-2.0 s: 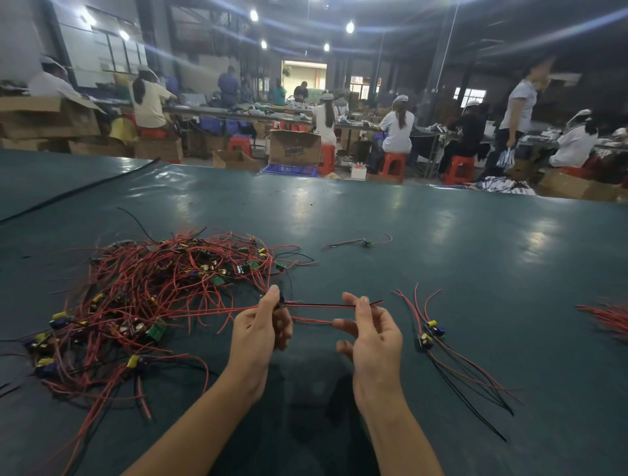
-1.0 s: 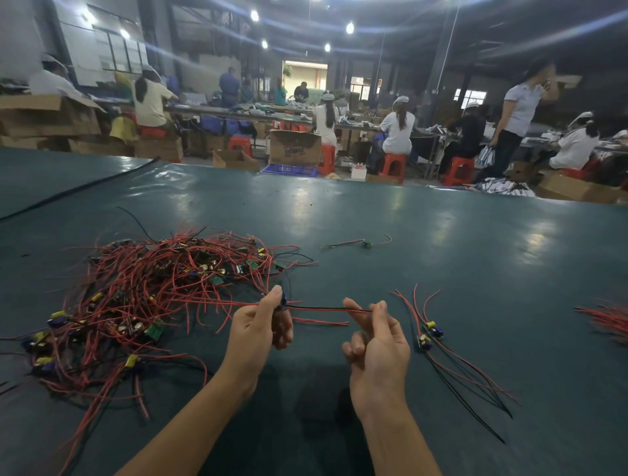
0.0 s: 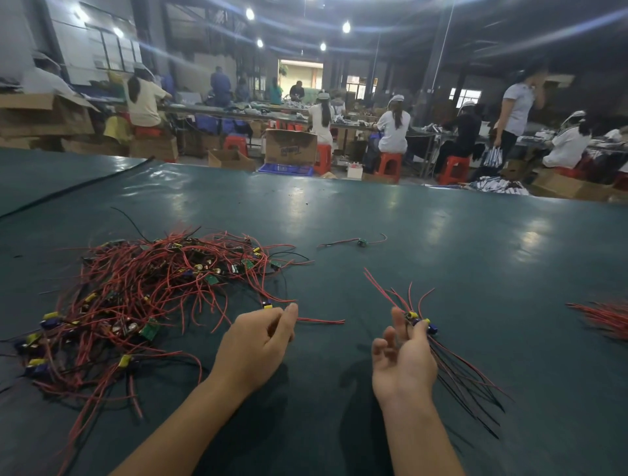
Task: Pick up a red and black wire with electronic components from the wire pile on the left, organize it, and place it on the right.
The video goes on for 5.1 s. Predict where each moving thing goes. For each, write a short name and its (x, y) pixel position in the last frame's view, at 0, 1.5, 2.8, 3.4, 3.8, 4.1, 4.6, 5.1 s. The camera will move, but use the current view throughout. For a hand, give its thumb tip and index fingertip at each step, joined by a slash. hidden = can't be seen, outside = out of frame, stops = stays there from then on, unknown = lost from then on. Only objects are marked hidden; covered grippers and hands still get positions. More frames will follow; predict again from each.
red and black wire with circuit board: (412, 318) (432, 342) stops
red and black wire with circuit board: (268, 306) (312, 310) (277, 309) (289, 314) (275, 311) (278, 307) (264, 295) (311, 321)
left hand: (295, 307)/(286, 342) (314, 319)/(297, 321) (289, 294)/(292, 329) (306, 305)/(313, 333) (289, 296)/(289, 334) (289, 292)/(301, 309) (265, 283)/(275, 290) (316, 317)/(313, 351)
right hand: (416, 315)/(401, 312) (319, 308)/(307, 321) (371, 301)/(367, 304) (304, 307)/(294, 316) (370, 304)/(372, 311) (373, 302)/(374, 310) (375, 290)/(342, 297) (309, 304)/(296, 322)

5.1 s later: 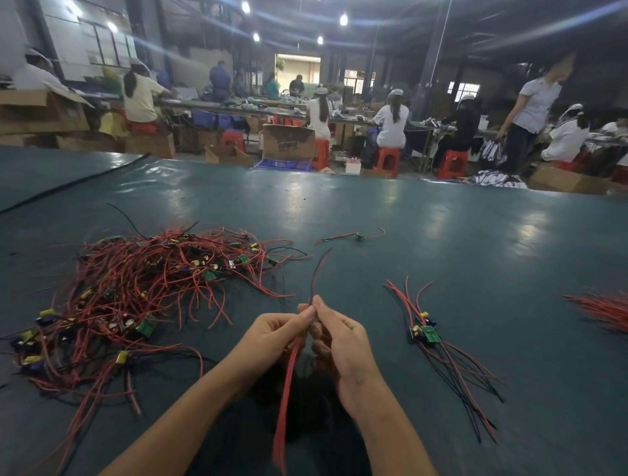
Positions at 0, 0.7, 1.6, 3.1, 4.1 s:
red and black wire with circuit board: (309, 314) (304, 314) (296, 313) (287, 310) (298, 319)
left hand: (314, 311)/(312, 344) (301, 297)/(309, 325) (307, 301)/(297, 332) (302, 298)/(300, 334) (314, 330)/(296, 338)
right hand: (308, 298)/(295, 315) (305, 307)/(298, 319) (349, 297)/(347, 310) (295, 301)/(281, 314) (296, 307)/(293, 327)

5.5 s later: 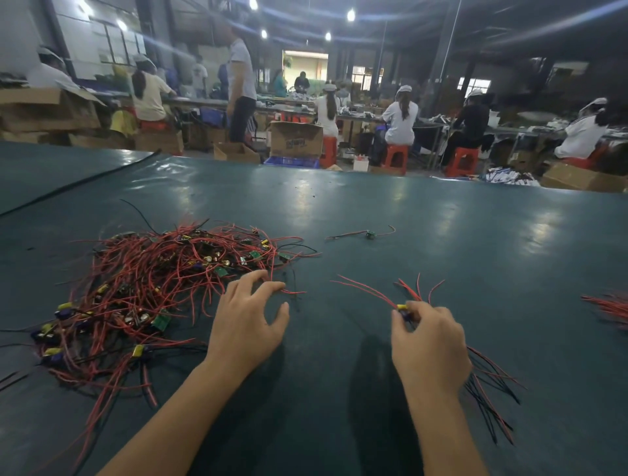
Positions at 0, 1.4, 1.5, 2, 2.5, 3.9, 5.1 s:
red and black wire with circuit board: (403, 311) (421, 333) stops
red and black wire with circuit board: hidden (329, 323) (326, 322) (301, 305) (289, 296) (308, 306) (310, 303)
left hand: (285, 305)/(281, 285) (337, 319)/(332, 328) (327, 308)/(325, 327) (298, 307)/(297, 298) (289, 292)/(296, 293) (320, 304)/(324, 307) (318, 302)/(324, 300)
right hand: (400, 310)/(406, 305) (335, 317)/(329, 304) (329, 316)/(323, 311) (300, 341)/(308, 319) (313, 332)/(303, 318) (328, 300)/(321, 308) (338, 291)/(332, 301)

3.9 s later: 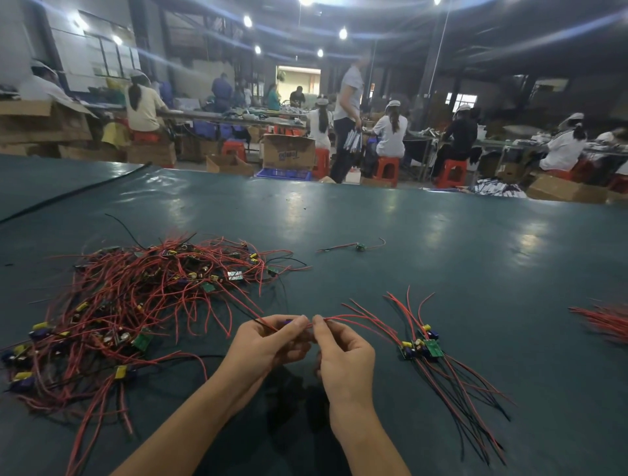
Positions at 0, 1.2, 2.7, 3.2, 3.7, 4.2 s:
red and black wire with circuit board: (294, 323) (296, 320) (299, 320) (286, 298) (314, 321) (317, 326)
left hand: (305, 321)/(311, 324) (304, 319)/(310, 316) (306, 321)/(311, 315) (286, 294)/(304, 303) (302, 317)/(313, 307) (319, 318)/(326, 327)
right hand: (315, 316)/(307, 325) (325, 307)/(318, 317) (313, 316)/(303, 322) (303, 321)/(295, 318) (312, 313)/(305, 321) (318, 314)/(312, 322)

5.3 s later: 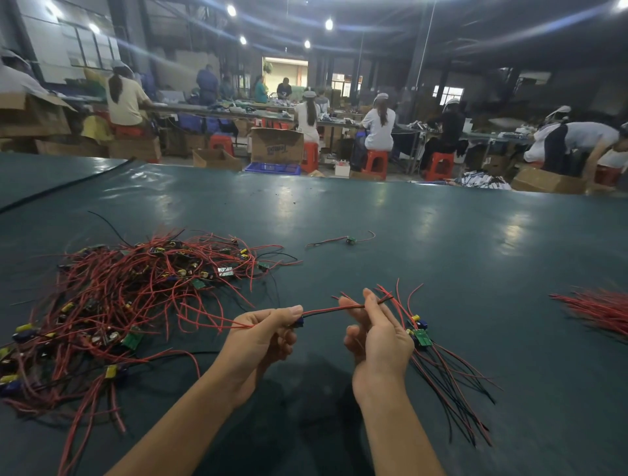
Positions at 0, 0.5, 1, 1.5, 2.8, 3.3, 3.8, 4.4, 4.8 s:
red and black wire with circuit board: (297, 319) (294, 317) (384, 325) (410, 331) (421, 348) stops
red and black wire with circuit board: hidden hidden hidden hidden (307, 315) (312, 313) (297, 297) (258, 288) (276, 295)
left hand: (304, 315)/(303, 329) (295, 299)/(308, 329) (261, 312)/(257, 298) (273, 317)/(264, 284) (310, 321)/(301, 363) (280, 300)/(290, 318) (265, 294)/(284, 305) (253, 283)/(253, 277) (267, 290)/(268, 289)
right hand: (364, 293)/(353, 291) (296, 303)/(273, 318) (375, 306)/(372, 315) (416, 316)/(388, 327) (307, 324)/(306, 317) (320, 304)/(320, 314) (302, 313)/(300, 294) (302, 337)/(321, 294) (289, 310)/(280, 343)

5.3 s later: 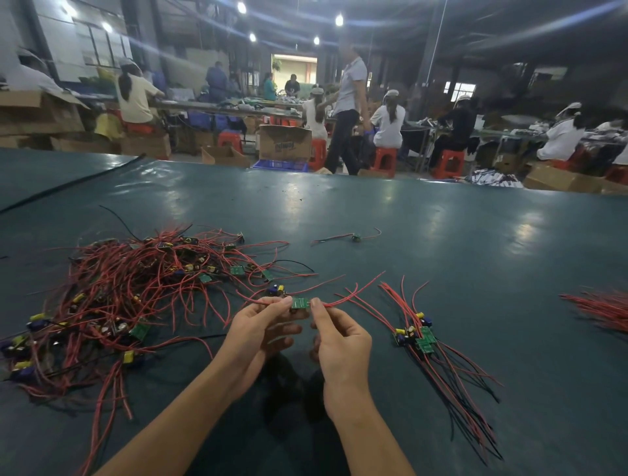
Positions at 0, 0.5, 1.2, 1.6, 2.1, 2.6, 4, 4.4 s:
red and black wire with circuit board: (299, 304) (293, 307) (271, 302) (277, 302) (291, 303) (306, 311) (306, 310) (322, 311)
left hand: (292, 300)/(291, 301) (299, 300)/(300, 315) (292, 296)/(281, 309) (289, 298)/(290, 303) (288, 297)/(300, 299) (307, 304)/(310, 321) (313, 315)/(309, 296) (307, 301)/(292, 289)
right hand: (309, 299)/(302, 312) (315, 296)/(312, 305) (352, 292)/(349, 288) (364, 292)/(359, 291) (298, 299)/(285, 311) (308, 300)/(292, 310) (311, 293)/(297, 318) (330, 297)/(318, 310)

